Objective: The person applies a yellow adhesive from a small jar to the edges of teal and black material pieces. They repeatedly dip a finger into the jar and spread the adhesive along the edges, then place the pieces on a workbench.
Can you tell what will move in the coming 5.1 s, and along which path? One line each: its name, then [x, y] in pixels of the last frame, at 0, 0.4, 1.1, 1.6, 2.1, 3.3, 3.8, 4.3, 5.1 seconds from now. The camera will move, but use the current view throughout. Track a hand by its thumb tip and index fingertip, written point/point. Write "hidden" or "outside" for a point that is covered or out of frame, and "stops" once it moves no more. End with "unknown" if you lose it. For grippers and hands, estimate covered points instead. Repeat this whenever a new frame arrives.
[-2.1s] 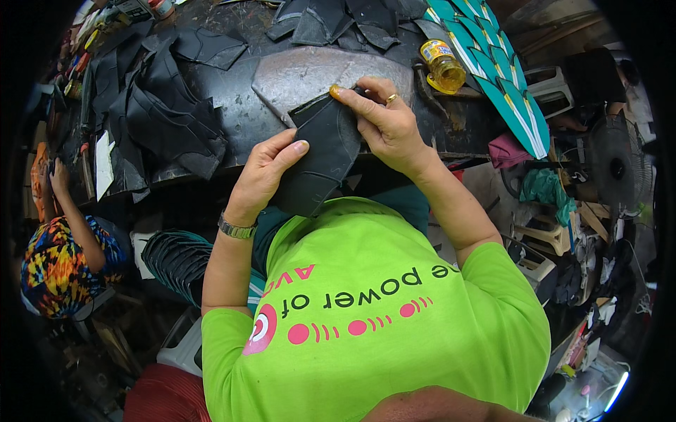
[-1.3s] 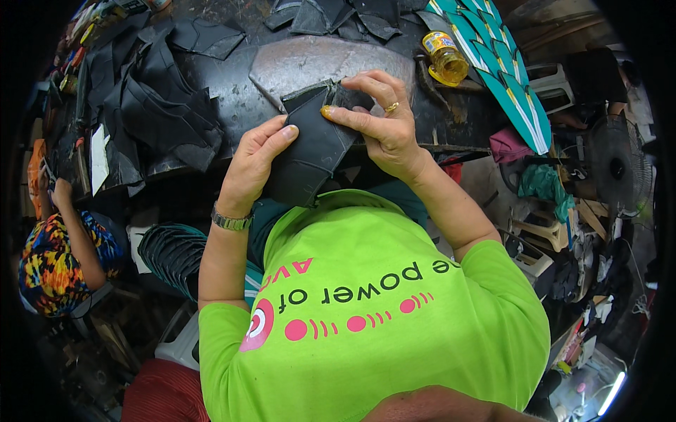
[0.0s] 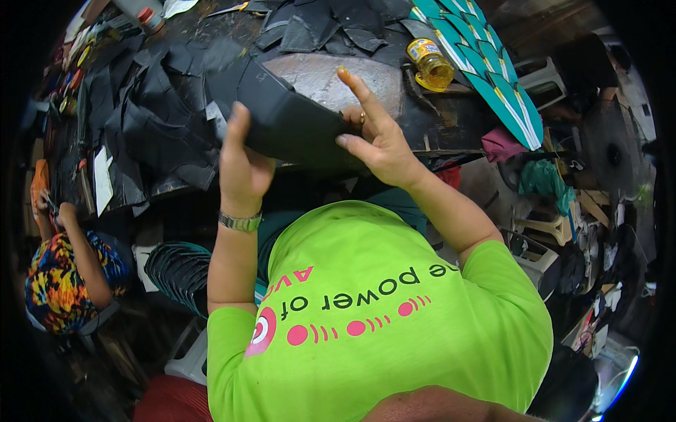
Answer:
black shoe upper piece: [280, 111] [314, 122] [315, 113] [309, 112] [308, 113] [310, 106] [323, 95] [340, 73] [298, 44]
left hand: [237, 111]/[260, 96] [315, 140]/[315, 150] [321, 129]/[318, 148] [314, 130]/[331, 131] [315, 129]/[333, 127] [315, 116]/[336, 117] [324, 102]/[340, 105] [365, 85]/[389, 93] [274, 56]/[283, 46]
right hand: [341, 145]/[340, 70] [431, 111]/[430, 83] [441, 118]/[433, 90] [375, 136]/[363, 107] [371, 131]/[356, 110] [404, 155]/[390, 148] [404, 160]/[389, 154] [390, 111]/[442, 68] [394, 55]/[401, 2]

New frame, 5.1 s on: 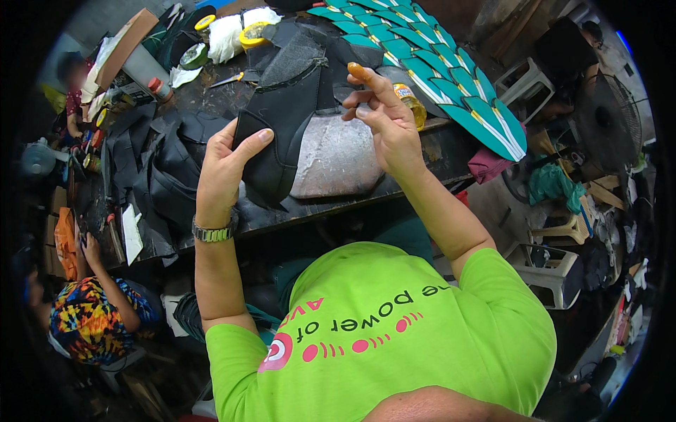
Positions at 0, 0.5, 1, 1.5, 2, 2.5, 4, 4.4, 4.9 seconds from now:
black shoe upper piece: [283, 118] [279, 116] [280, 119] [216, 119] [207, 89] [218, 97] [213, 103] stops
black shoe upper piece: hidden hidden hidden hidden hidden hidden [300, 168] [312, 187] [301, 182]
left hand: [266, 132]/[272, 121] [263, 130]/[269, 115] [259, 129]/[266, 116] [173, 98]/[186, 87] [160, 86]/[167, 80] [207, 102]/[198, 99] [287, 180]/[260, 158] [329, 215]/[298, 180] [326, 191]/[328, 176]
right hand: [360, 112]/[356, 64] [335, 116]/[329, 69] [345, 134]/[328, 97] [334, 153]/[328, 112] [346, 134]/[357, 98] [346, 136]/[356, 99] [320, 181]/[325, 115] [343, 197]/[321, 130] [427, 144]/[419, 122]

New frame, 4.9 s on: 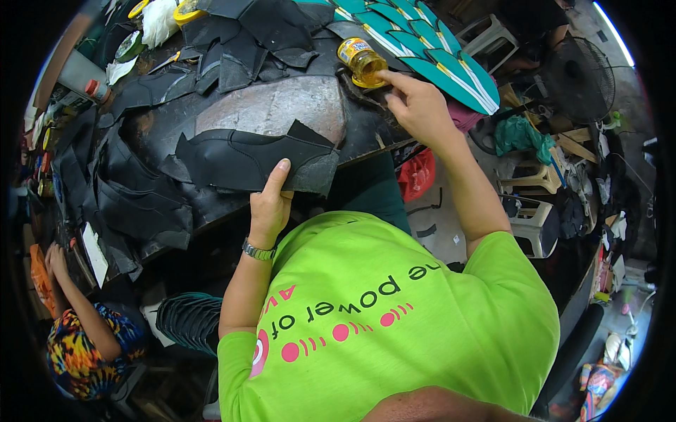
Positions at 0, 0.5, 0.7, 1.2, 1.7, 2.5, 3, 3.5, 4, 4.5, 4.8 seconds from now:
black shoe upper piece: [254, 159] [264, 157] [263, 157] [260, 160] [258, 158] [263, 152] [271, 149] [275, 155] [279, 150] stops
left hand: [283, 164]/[283, 147] [302, 162]/[304, 134] [301, 161]/[304, 133] [295, 164]/[305, 134] [290, 165]/[304, 137] [288, 148]/[300, 136] [274, 156]/[298, 137] [281, 162]/[284, 152] [292, 154]/[295, 147] [291, 150]/[293, 140] [289, 149]/[295, 138]
right hand: [391, 100]/[381, 77] [380, 97]/[368, 72] [385, 100]/[372, 76] [352, 137]/[321, 127] [355, 152]/[332, 147] [364, 148]/[339, 132] [346, 156]/[370, 83] [385, 101]/[376, 75] [384, 117]/[370, 93] [355, 156]/[345, 111] [353, 164]/[337, 126]

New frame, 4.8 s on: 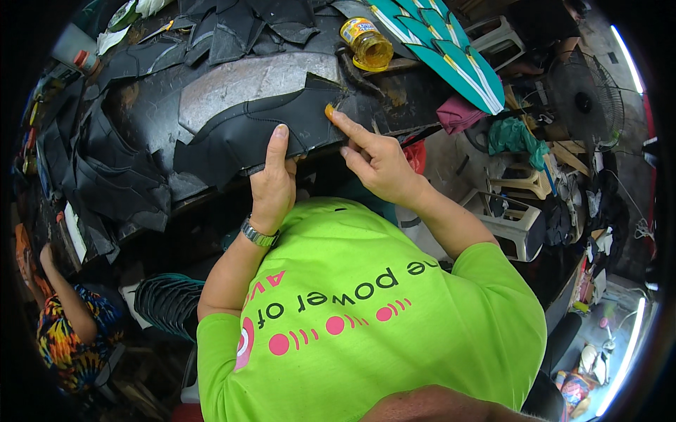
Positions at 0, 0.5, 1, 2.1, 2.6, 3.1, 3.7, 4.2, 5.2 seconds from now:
black shoe upper piece: [267, 127] [266, 125] [305, 66] [260, 125] [256, 122] [252, 124] [250, 122] [249, 120] [249, 92]
left hand: [278, 130]/[286, 118] [277, 124]/[286, 116] [247, 147]/[233, 127] [285, 147]/[288, 161] [283, 146]/[288, 149] [284, 145]/[302, 140] [282, 142]/[301, 136] [272, 139]/[294, 134] [245, 98]/[266, 89]
right hand: [346, 150]/[333, 109] [349, 172]/[322, 157] [386, 50]/[387, 4] [382, 83]/[377, 56] [380, 107]/[364, 85] [323, 133]/[309, 107] [328, 143]/[306, 130] [335, 159]/[321, 158] [437, 129]/[478, 96]

